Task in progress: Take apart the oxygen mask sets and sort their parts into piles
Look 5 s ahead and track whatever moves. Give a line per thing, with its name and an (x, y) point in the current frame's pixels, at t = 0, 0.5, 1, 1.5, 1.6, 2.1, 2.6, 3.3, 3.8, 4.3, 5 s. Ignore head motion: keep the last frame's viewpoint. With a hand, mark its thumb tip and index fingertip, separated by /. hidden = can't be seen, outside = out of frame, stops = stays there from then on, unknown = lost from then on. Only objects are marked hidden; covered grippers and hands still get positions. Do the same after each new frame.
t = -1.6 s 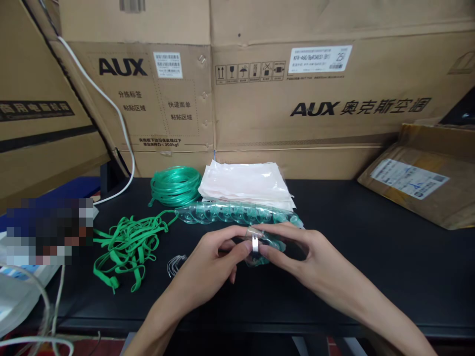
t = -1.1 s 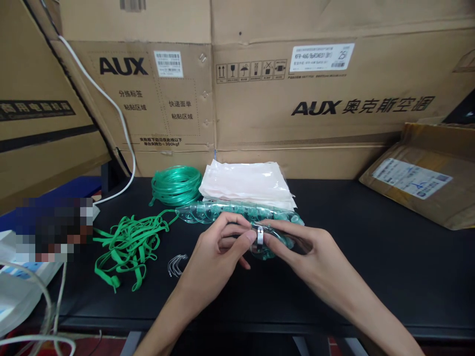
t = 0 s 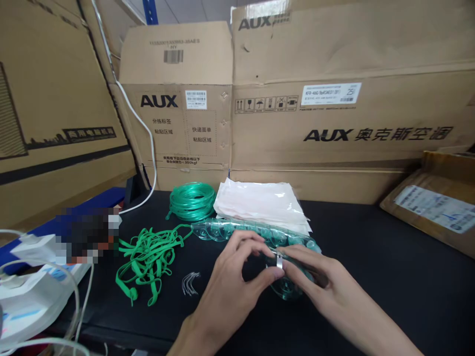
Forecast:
clear green oxygen mask: (288, 275) (290, 277) (288, 280) (288, 284) (286, 290) (269, 307) (270, 310) (314, 246) (305, 242) (312, 245) (312, 245)
silver metal nose clip: (280, 261) (271, 268) (268, 270) (269, 274) (267, 274) (195, 292) hidden hidden hidden hidden hidden
left hand: (279, 267)/(279, 260) (281, 285)/(280, 260) (276, 285)/(277, 263) (272, 286)/(277, 263) (269, 284)/(276, 260) (207, 293)/(205, 289) (199, 296)/(206, 268) (295, 244)/(295, 233) (294, 240)/(292, 231) (230, 225)/(227, 215) (199, 230)/(203, 221)
right hand: (277, 257)/(265, 251) (279, 270)/(278, 264) (280, 285)/(276, 267) (283, 288)/(275, 267) (281, 293)/(274, 270) (269, 316)/(266, 291) (269, 319)/(262, 294) (324, 250)/(316, 235) (316, 245)/(300, 230) (358, 251)/(341, 222) (321, 248)/(307, 238)

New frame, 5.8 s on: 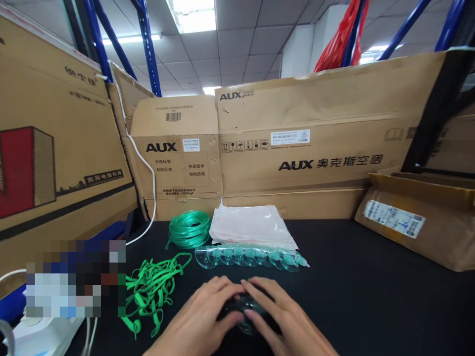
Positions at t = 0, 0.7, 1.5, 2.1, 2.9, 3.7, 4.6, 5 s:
clear green oxygen mask: (245, 311) (250, 314) (246, 291) (249, 281) (251, 278) (251, 273) stops
silver metal nose clip: hidden hidden hidden (239, 277) (238, 272) (240, 259) (247, 265) (250, 265)
left hand: (231, 309)/(237, 284) (194, 314)/(200, 295) (232, 296)/(235, 278) (239, 284)/(242, 270) (238, 279)/(246, 264) (238, 259)/(236, 276) (246, 262)/(245, 275) (246, 263)/(249, 274)
right hand: (254, 309)/(243, 281) (252, 314)/(242, 291) (244, 290)/(242, 280) (247, 275)/(244, 275) (249, 273)/(244, 271) (247, 279)/(246, 261) (250, 268)/(250, 256) (254, 267)/(252, 267)

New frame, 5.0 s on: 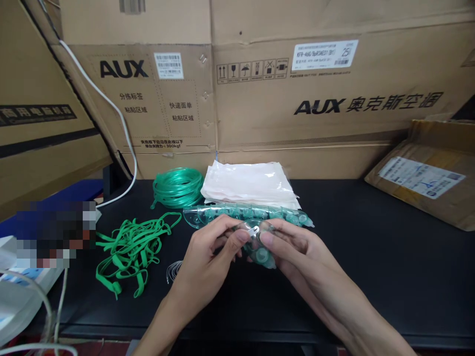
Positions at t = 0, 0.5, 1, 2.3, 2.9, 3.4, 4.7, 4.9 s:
clear green oxygen mask: (259, 244) (263, 245) (265, 247) (267, 250) (264, 257) (266, 251) (262, 265) (271, 256)
silver metal nose clip: (253, 231) (256, 235) (260, 237) (263, 245) (264, 247) (267, 239) (261, 255) (262, 244)
left hand: (248, 229)/(250, 241) (250, 230)/(252, 243) (254, 234)/(253, 245) (260, 242)/(255, 257) (258, 246)/(253, 259) (243, 233)/(251, 241) (247, 240)/(252, 256) (252, 243)/(258, 258)
right hand: (260, 236)/(255, 234) (259, 236)/(260, 236) (261, 246)/(262, 241) (261, 256)/(270, 251) (266, 253)/(267, 254) (278, 234)/(271, 239) (266, 240)/(262, 260) (266, 230)/(261, 248)

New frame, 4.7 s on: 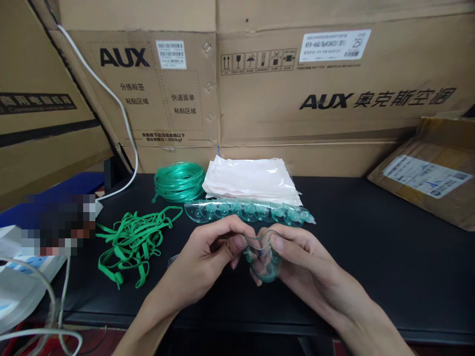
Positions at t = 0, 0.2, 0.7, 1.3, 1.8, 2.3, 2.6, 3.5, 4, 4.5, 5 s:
clear green oxygen mask: (265, 259) (274, 250) (263, 231) (261, 233) (258, 232) (258, 234) (258, 234) (276, 230) (290, 247) (282, 256) (277, 259)
silver metal nose clip: (263, 249) (265, 238) (248, 223) (246, 223) (252, 227) (251, 229) (251, 229) (266, 220) (278, 243) (269, 252) (265, 255)
green elastic strap: hidden hidden hidden hidden hidden (163, 218) (162, 218) (233, 227) (253, 268) (249, 271) (253, 281)
left hand: (250, 234)/(254, 250) (255, 237)/(261, 252) (257, 225)/(253, 250) (252, 224)/(250, 251) (179, 217)/(178, 206) (158, 221)/(167, 216) (156, 209)/(157, 213) (222, 223)/(224, 228) (243, 240)/(244, 243) (240, 244)/(246, 246) (239, 226)/(248, 219)
right hand: (269, 235)/(265, 254) (269, 225)/(264, 242) (254, 239)/(250, 214) (246, 243)/(242, 218) (247, 233)/(244, 217) (247, 234)/(244, 217) (246, 235)/(244, 218) (260, 228)/(257, 213) (278, 250)/(273, 229) (270, 262)/(261, 244) (268, 267)/(259, 244)

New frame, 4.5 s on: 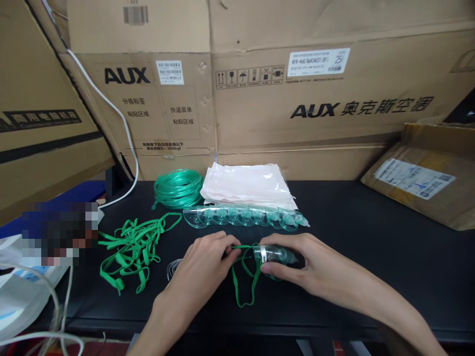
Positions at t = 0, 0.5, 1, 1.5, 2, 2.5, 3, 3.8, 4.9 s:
clear green oxygen mask: (275, 258) (271, 261) (273, 233) (268, 236) (262, 238) (260, 245) (255, 246) (245, 243) (237, 242)
silver metal nose clip: (263, 254) (260, 258) (270, 223) (263, 222) (257, 226) hidden hidden hidden hidden
green elastic strap: (246, 274) (248, 283) (245, 277) (247, 280) (252, 288) (259, 294) (260, 295) (250, 282) (241, 276)
left hand: (237, 248)/(243, 249) (235, 230)/(243, 224) (245, 235)/(253, 229) (251, 243)/(256, 249) (246, 239)/(246, 239) (254, 245)/(255, 237) (256, 249)/(255, 240) (247, 245)/(248, 239) (242, 241)/(246, 237)
right hand: (263, 264)/(256, 248) (262, 269)/(255, 247) (263, 230)/(257, 219) (255, 236)/(251, 224) (252, 237)/(251, 233) (261, 233)/(254, 224) (259, 246)/(257, 253) (267, 233)/(268, 243) (271, 233)/(280, 239)

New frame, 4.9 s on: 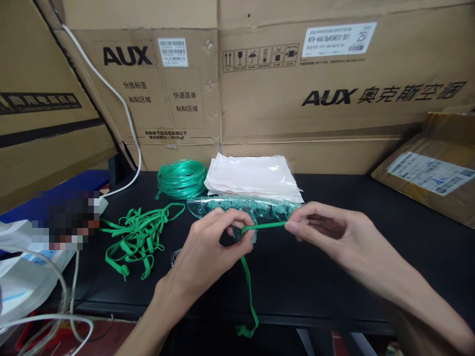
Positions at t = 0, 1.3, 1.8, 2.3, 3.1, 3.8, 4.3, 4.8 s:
clear green oxygen mask: (243, 233) (364, 189) (409, 173) (457, 156) (265, 239) (268, 233) (273, 231) (274, 233)
green elastic strap: (248, 267) (336, 250) (390, 254) (325, 250) (242, 236) (257, 227) stops
left hand: (248, 233)/(253, 228) outside/(339, 308) (275, 266)/(269, 276) (226, 220)/(237, 208) (245, 222)/(253, 224) (247, 227)/(256, 231) (249, 229)/(250, 231) (254, 234)/(248, 236)
right hand: (280, 226)/(289, 232) (378, 190)/(367, 185) unknown

